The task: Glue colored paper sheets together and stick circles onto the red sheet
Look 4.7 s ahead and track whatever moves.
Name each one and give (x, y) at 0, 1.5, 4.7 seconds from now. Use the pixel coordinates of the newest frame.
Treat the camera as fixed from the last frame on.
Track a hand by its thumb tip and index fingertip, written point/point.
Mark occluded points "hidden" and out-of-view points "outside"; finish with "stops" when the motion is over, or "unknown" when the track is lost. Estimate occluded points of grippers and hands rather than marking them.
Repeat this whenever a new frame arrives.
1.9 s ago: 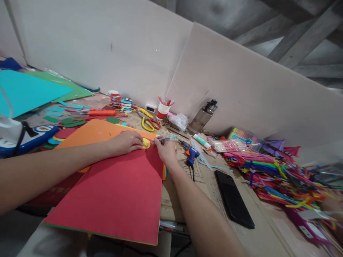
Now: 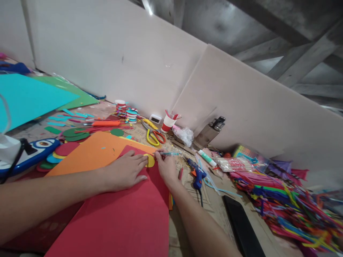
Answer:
yellow paper circle: (149, 161) (168, 174) (116, 162)
clear blue pen: (170, 154) (185, 160) (195, 157)
left hand: (147, 178)/(149, 164) (160, 185)/(163, 170) (162, 169)/(165, 161)
right hand: (156, 152)/(154, 153) (172, 156)/(169, 157) (184, 152)/(183, 153)

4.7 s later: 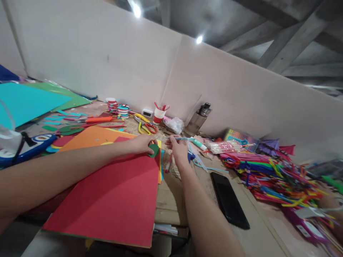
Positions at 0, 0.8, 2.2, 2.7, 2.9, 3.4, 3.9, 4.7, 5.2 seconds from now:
clear blue pen: (181, 139) (177, 140) (172, 142) (171, 143) (172, 142) (170, 142) (172, 142) (174, 142) (171, 143)
left hand: (152, 152)/(155, 146) (155, 171)/(154, 158) (154, 173)/(155, 157) (155, 171)/(155, 156) (155, 171)/(155, 156) (157, 174)/(158, 157) (157, 174)/(157, 157) (158, 169)/(157, 156) (157, 167)/(157, 155)
right hand: (171, 135)/(170, 137) (165, 138)/(164, 140) (161, 142)/(160, 144) (160, 142)/(158, 144) (159, 143)/(158, 145) (159, 143)/(158, 145) (161, 141)/(161, 143) (163, 142)/(162, 144) (162, 145)/(161, 146)

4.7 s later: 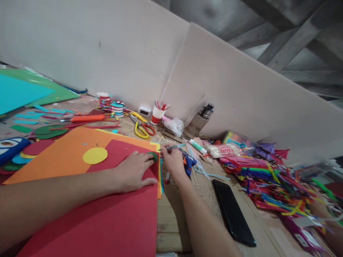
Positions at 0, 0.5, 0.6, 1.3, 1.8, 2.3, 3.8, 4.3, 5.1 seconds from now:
clear blue pen: (175, 147) (171, 148) (171, 148) (171, 148) (170, 148) (170, 148) (173, 147) (169, 148) (167, 145)
right hand: (163, 147)/(161, 149) (162, 150)/(160, 151) (162, 150)/(160, 151) (162, 151)/(160, 153) (162, 152)/(160, 154) (161, 151)/(159, 153) (164, 149)/(162, 157) (162, 150)/(160, 157) (159, 148)/(157, 153)

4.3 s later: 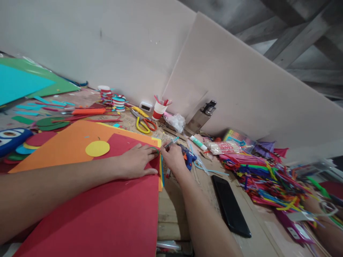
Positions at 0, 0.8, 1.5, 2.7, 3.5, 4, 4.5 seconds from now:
clear blue pen: (171, 143) (169, 141) (165, 139) (166, 139) (169, 140) stops
left hand: (159, 172)/(160, 156) (160, 174)/(160, 154) (160, 174)/(159, 155) (159, 174)/(158, 155) (159, 174)/(159, 155) (159, 174)/(159, 154) (157, 175)/(152, 160)
right hand: (163, 146)/(161, 152) (161, 143)/(159, 148) (157, 141)/(155, 147) (156, 141)/(154, 145) (160, 141)/(158, 144) (159, 141)/(158, 142) (157, 142)/(155, 143)

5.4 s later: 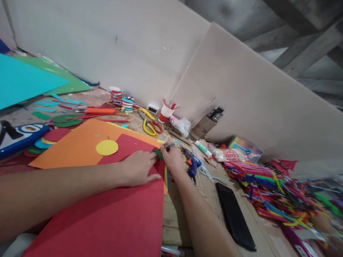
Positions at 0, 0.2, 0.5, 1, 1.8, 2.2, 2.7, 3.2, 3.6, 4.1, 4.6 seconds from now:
clear blue pen: (173, 145) (172, 145) (176, 143) (172, 144) (169, 144) (168, 144) (168, 144) (178, 143) (175, 152) stops
left hand: (162, 177)/(159, 163) (161, 177)/(157, 162) (162, 177)/(155, 163) (161, 177)/(155, 163) (161, 177)/(156, 163) (161, 177)/(156, 163) (161, 177)/(155, 164) (161, 177)/(155, 162) (160, 177)/(158, 159) (157, 146)/(156, 146) (158, 151)/(154, 149)

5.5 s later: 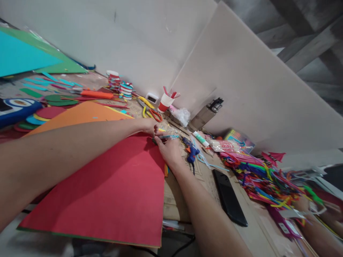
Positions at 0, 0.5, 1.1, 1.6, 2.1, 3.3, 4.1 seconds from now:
clear blue pen: (169, 136) (168, 136) (169, 135) (170, 134) (179, 136) stops
left hand: (154, 137)/(154, 136) (154, 137)/(154, 136) (154, 137)/(154, 136) (154, 137)/(154, 136) (156, 138)/(154, 136) (155, 143)/(161, 146) (155, 144)/(162, 147)
right hand: (156, 137)/(153, 136) (156, 136)/(153, 136) (156, 137)/(153, 139) (157, 138)/(155, 141) (164, 138)/(162, 140) (169, 139)/(167, 142) (167, 140)/(165, 144)

